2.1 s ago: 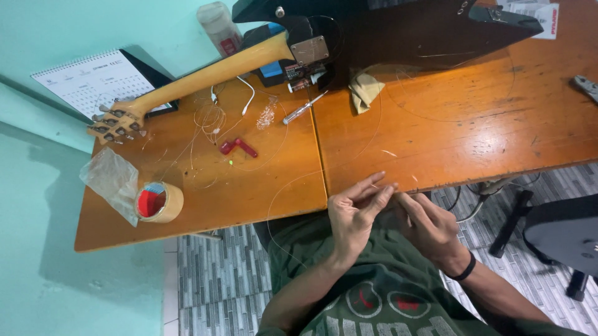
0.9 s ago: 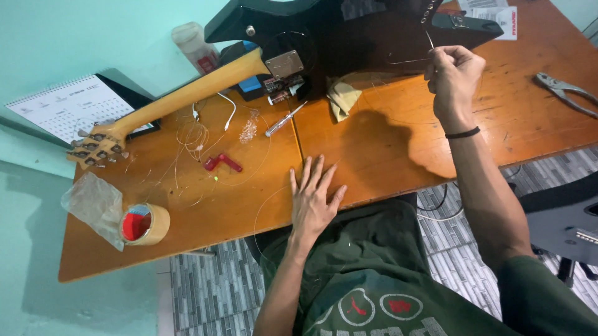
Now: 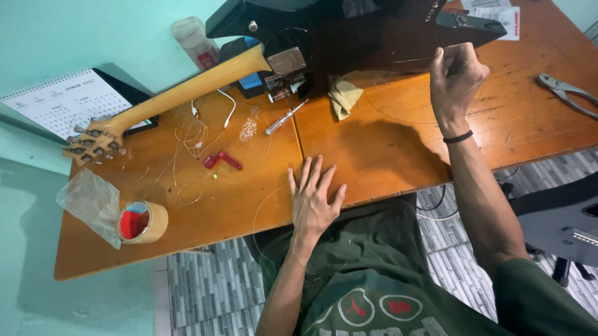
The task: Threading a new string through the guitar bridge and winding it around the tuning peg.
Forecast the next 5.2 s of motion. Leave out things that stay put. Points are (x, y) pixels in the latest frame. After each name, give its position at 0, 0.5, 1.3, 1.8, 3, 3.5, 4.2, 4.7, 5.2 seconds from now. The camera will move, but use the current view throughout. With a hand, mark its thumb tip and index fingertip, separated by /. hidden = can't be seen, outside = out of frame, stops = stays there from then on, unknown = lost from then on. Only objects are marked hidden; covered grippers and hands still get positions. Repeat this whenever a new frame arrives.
right hand: (442, 46)/(443, 62) (440, 43)/(442, 58) (440, 42)/(439, 56) (434, 46)/(434, 62) (434, 26)/(436, 42) (434, 26)/(437, 42) (434, 26)/(437, 40) (434, 28)/(434, 45) (431, 22)/(433, 38)

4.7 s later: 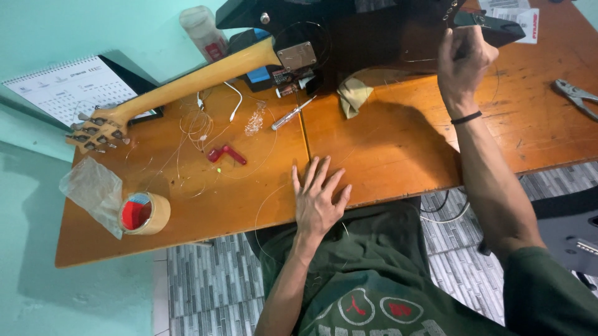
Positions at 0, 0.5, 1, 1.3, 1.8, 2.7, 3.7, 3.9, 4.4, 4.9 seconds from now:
right hand: (451, 27)/(451, 44) (448, 20)/(450, 38) (454, 35)/(453, 55) (457, 42)/(457, 57) (460, 40)/(459, 54) (453, 31)/(451, 50) (455, 21)/(455, 40) (452, 21)/(452, 39) (454, 24)/(451, 35) (453, 20)/(450, 28)

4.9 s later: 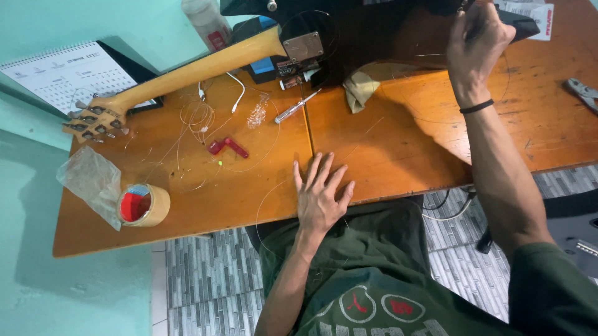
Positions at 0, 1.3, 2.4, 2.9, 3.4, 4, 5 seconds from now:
right hand: (467, 13)/(464, 22) (471, 18)/(471, 25) (471, 23)/(472, 24) (475, 24)/(472, 23) (469, 23)/(467, 22) (477, 23)/(480, 30) (463, 18)/(466, 43)

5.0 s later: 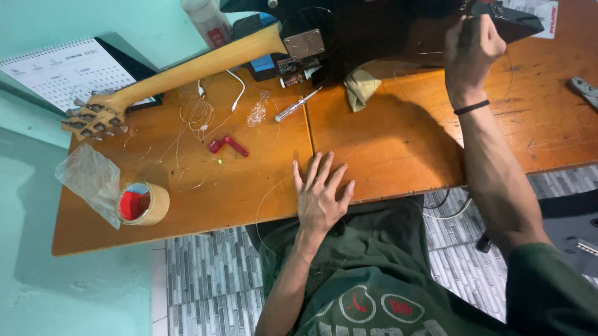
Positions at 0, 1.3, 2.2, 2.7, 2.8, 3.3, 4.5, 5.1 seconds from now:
right hand: (465, 15)/(469, 41) (474, 27)/(473, 39) (474, 38)/(472, 57) (468, 35)/(466, 55) (470, 36)/(468, 54) (468, 36)/(466, 55) (468, 31)/(470, 44) (477, 26)/(482, 41)

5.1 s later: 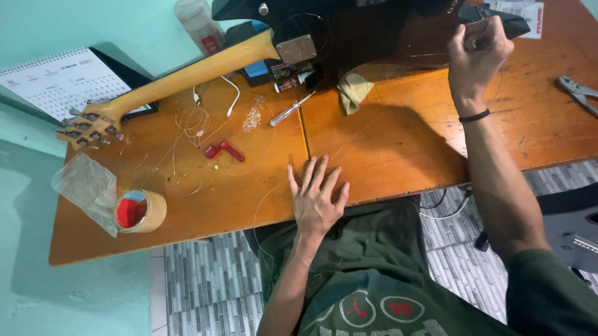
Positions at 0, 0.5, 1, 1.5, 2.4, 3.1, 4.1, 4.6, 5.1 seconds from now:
right hand: (464, 28)/(469, 43) (461, 29)/(469, 44) (467, 24)/(469, 36) (466, 27)/(470, 43) (455, 28)/(462, 42) (456, 20)/(459, 29) (455, 18)/(457, 29) (458, 15)/(463, 28) (457, 15)/(459, 27)

